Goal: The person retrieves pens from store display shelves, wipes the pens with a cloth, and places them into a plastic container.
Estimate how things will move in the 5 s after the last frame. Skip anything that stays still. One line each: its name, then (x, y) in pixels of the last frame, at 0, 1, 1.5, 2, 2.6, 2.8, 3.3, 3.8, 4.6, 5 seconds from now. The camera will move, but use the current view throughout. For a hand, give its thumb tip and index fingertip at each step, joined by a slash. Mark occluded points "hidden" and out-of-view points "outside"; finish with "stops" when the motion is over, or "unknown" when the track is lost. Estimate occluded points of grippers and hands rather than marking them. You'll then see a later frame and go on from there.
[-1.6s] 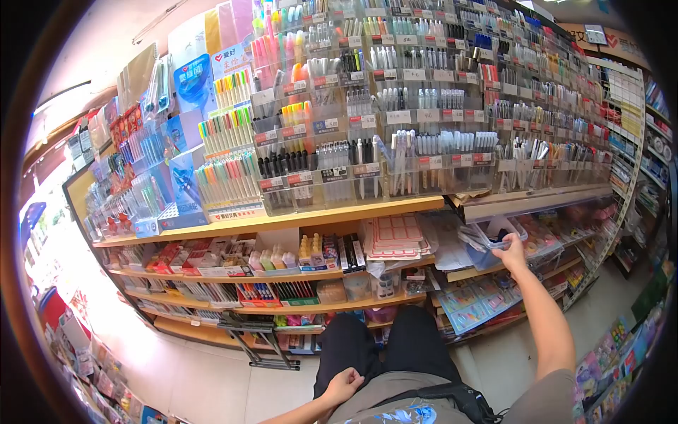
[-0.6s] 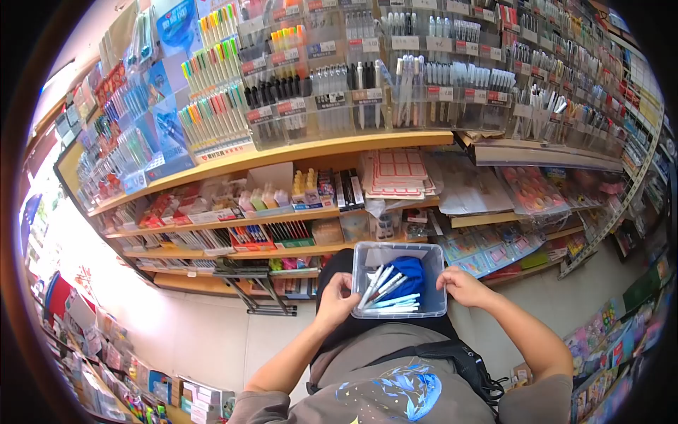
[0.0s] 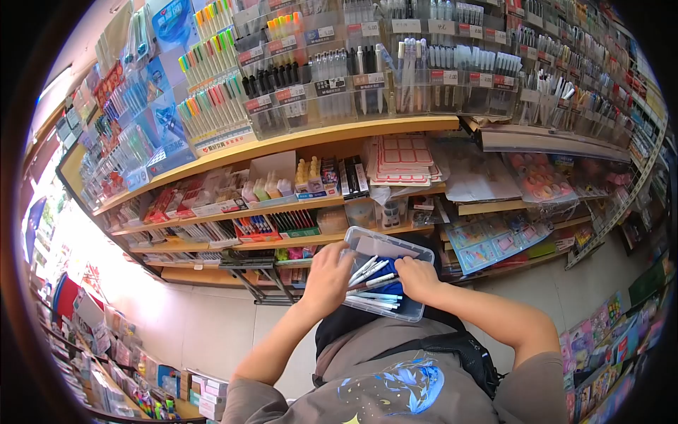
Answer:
clear plastic container: (386, 273) (371, 266) stops
blue cloth: (390, 278) (415, 240) (384, 246) (382, 244) (382, 239) (380, 238) (390, 235) (384, 237) (380, 242) (374, 235)
clear pen: (371, 282) (366, 249) (378, 253) (387, 242) (384, 242) (382, 242) (388, 248) (383, 247) (370, 231) (371, 234)
left hand: (345, 270)/(350, 256) (369, 258)/(367, 262) (383, 257)/(386, 258) (383, 269)/(377, 266) (372, 263)/(383, 273) (370, 264)/(381, 273) (382, 268)/(377, 267) (373, 264)/(381, 275) (355, 255)/(367, 272) (356, 254)/(367, 272)
right hand: (406, 276)/(402, 269) (449, 204)/(432, 197) (379, 248)/(378, 239) (390, 234)/(384, 243) (392, 223)/(381, 229) (391, 224)/(379, 227) (399, 221)/(391, 225) (395, 223)/(384, 225) (390, 225)/(377, 222) (382, 218)/(370, 220)

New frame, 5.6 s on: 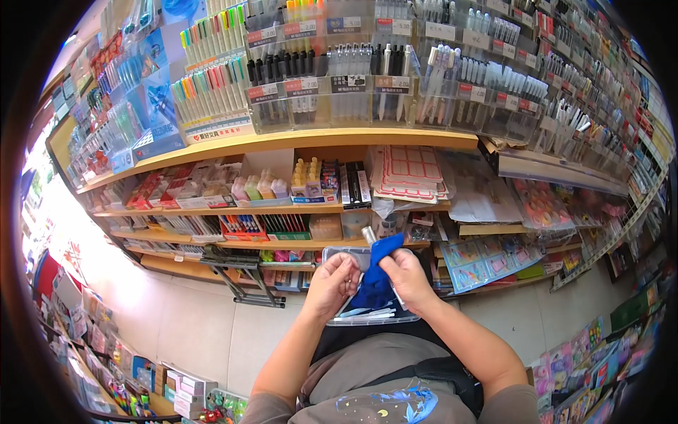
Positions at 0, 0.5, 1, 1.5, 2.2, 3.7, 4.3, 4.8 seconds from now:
blue cloth: (378, 276) (369, 292) (372, 302) (385, 288) (374, 293) stops
clear pen: (371, 244) (363, 279) (376, 288) (359, 263) (364, 265) (330, 21) (334, 19) (331, 15)
left hand: (349, 259)/(356, 264) (358, 265)/(355, 269) (359, 271)/(361, 274) (334, 251)/(335, 252) (336, 259)/(333, 255) (358, 275)/(365, 274) (362, 278)/(369, 278) (360, 280)/(367, 279)
right hand: (378, 256)/(372, 258) (371, 272)/(362, 281) (370, 277)/(360, 288) (396, 274)/(386, 273) (397, 275)/(397, 269) outside (322, 10)/(335, 9) (321, 37)/(328, 30)

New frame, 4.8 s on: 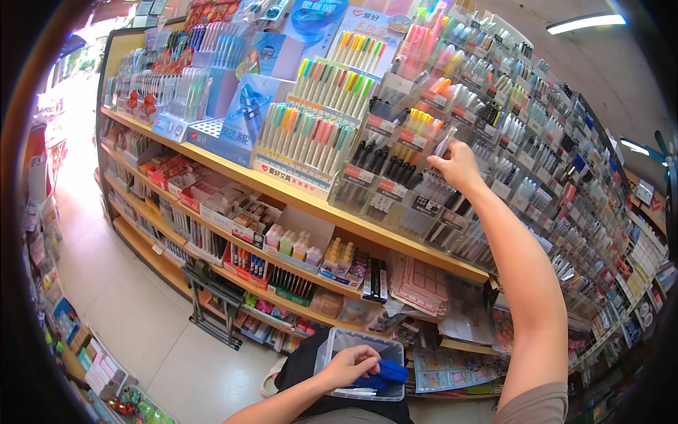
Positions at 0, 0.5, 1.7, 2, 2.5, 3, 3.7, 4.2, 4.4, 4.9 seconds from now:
blue cloth: (386, 374) (386, 374) (386, 374) (386, 374) (380, 371) (467, 338) (432, 355) (424, 368) (414, 365) (411, 356)
clear pen: (443, 145) (438, 157) (431, 172) (426, 175) stops
bunch of white and light blue pens: (357, 391) (357, 391) (357, 391) (357, 391) (357, 391) (357, 391) (353, 397) (364, 381) (377, 365) (383, 343)
left hand: (376, 360)/(379, 361) (378, 361)/(381, 362) (380, 361)/(382, 362) (369, 349)/(373, 349) (372, 348)/(373, 345) (372, 362)/(369, 358) (348, 399)/(343, 389) (357, 387)/(352, 378) (368, 370)/(359, 365) (375, 354)/(367, 353)
right hand: (430, 161)/(435, 156) (426, 166)/(439, 157) (431, 165)/(434, 163) (433, 194)/(437, 186) (383, 366)/(387, 363) (506, 303)/(492, 303) (453, 320)/(439, 320) (450, 341)/(437, 340) (439, 348)/(427, 346) (435, 351)/(416, 345)

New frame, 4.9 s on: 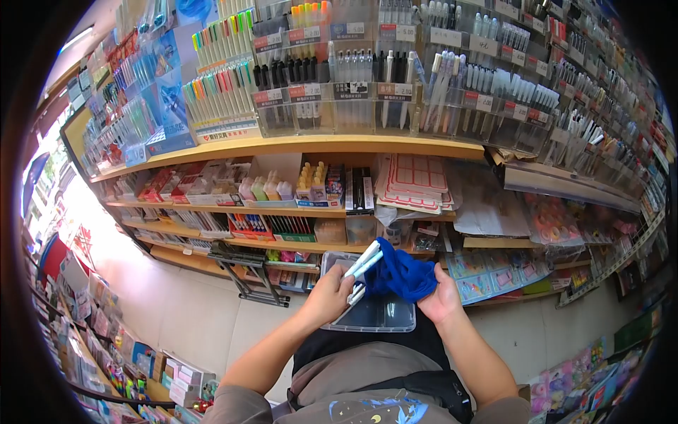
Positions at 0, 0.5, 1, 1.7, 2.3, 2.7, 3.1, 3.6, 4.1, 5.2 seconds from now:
blue cloth: (400, 273) (420, 280) (386, 304) (385, 309) (402, 298) (402, 294) (396, 288) (382, 283) (371, 290) (378, 283)
bunch of white and light blue pens: (360, 264) (357, 303) (344, 261) (390, 257) (363, 268) (361, 273) (359, 272) (354, 258) stops
left hand: (353, 279)/(348, 279) (342, 303)/(338, 308) (327, 274)/(325, 274) (384, 270)/(386, 272) (369, 286)/(364, 286) (368, 295)/(363, 291) (364, 293)/(360, 285) (361, 275)/(355, 272) (361, 281)/(356, 277) (356, 283)/(356, 280)
right hand: (439, 259)/(413, 257) (454, 246)/(433, 243) (408, 278)/(390, 280) (410, 269)/(391, 270) (373, 275)/(376, 270) (374, 263)/(373, 259) (387, 252)/(377, 253) (382, 237)/(373, 246) (382, 243)/(374, 251) (388, 243)/(382, 237)

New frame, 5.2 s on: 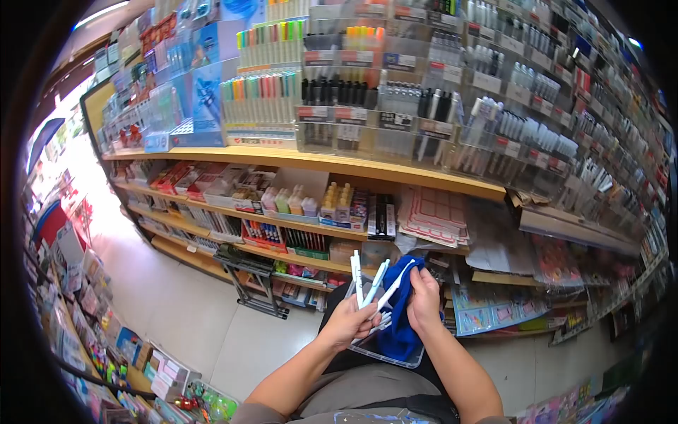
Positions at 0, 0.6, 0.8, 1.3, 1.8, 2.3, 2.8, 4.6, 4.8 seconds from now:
blue cloth: (400, 307) (404, 312) (409, 318) (403, 320) (409, 326) (396, 326) (406, 328) (401, 328) (398, 326)
bunch of white and light blue pens: (373, 285) (373, 284) (371, 284) (354, 280) (345, 279) (351, 280) (355, 281) (338, 282) (338, 282)
left hand: (378, 305)/(377, 302) (374, 304)/(375, 302) (375, 304)/(373, 299) (369, 294)/(363, 298) (357, 285)/(356, 292) (363, 292)/(366, 294) (368, 296)/(372, 300) (347, 284)/(354, 288) (347, 285)/(355, 287)
right hand: (410, 271)/(406, 265) (395, 279)/(393, 272) (392, 290)/(385, 286) (372, 313)/(361, 310) (402, 333)/(398, 334) (384, 318)/(374, 321) (382, 328)/(382, 330) (408, 317)/(393, 316) (396, 317)/(384, 317)

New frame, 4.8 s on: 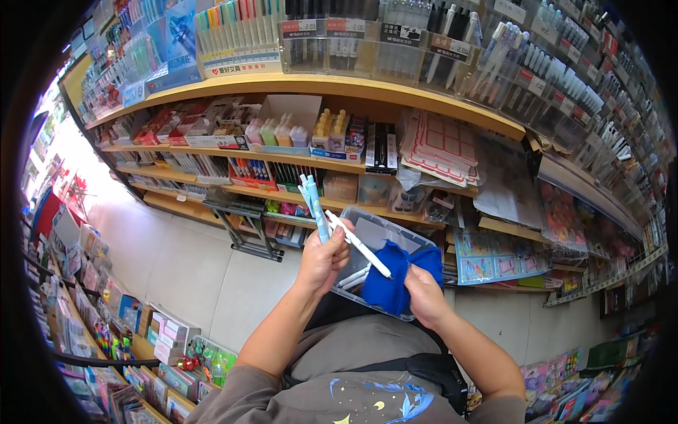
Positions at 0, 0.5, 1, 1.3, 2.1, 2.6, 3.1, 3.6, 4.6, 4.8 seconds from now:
left hand: (341, 226)/(350, 229) (348, 229)/(357, 230) (344, 226)/(345, 233) (332, 221)/(339, 226) (348, 229)/(355, 228) (352, 234)/(356, 231) (348, 231)/(357, 230) (337, 225)/(350, 220) (344, 229)/(357, 220) (358, 241)/(367, 230)
right hand: (398, 266)/(384, 265) (387, 272)/(379, 276) (381, 279)/(383, 279) (407, 266)/(398, 270) (360, 260)/(361, 261) (375, 266)/(368, 275) (379, 285)/(369, 282) (393, 286)/(397, 297) (387, 285)/(382, 289) (408, 250)/(399, 245)

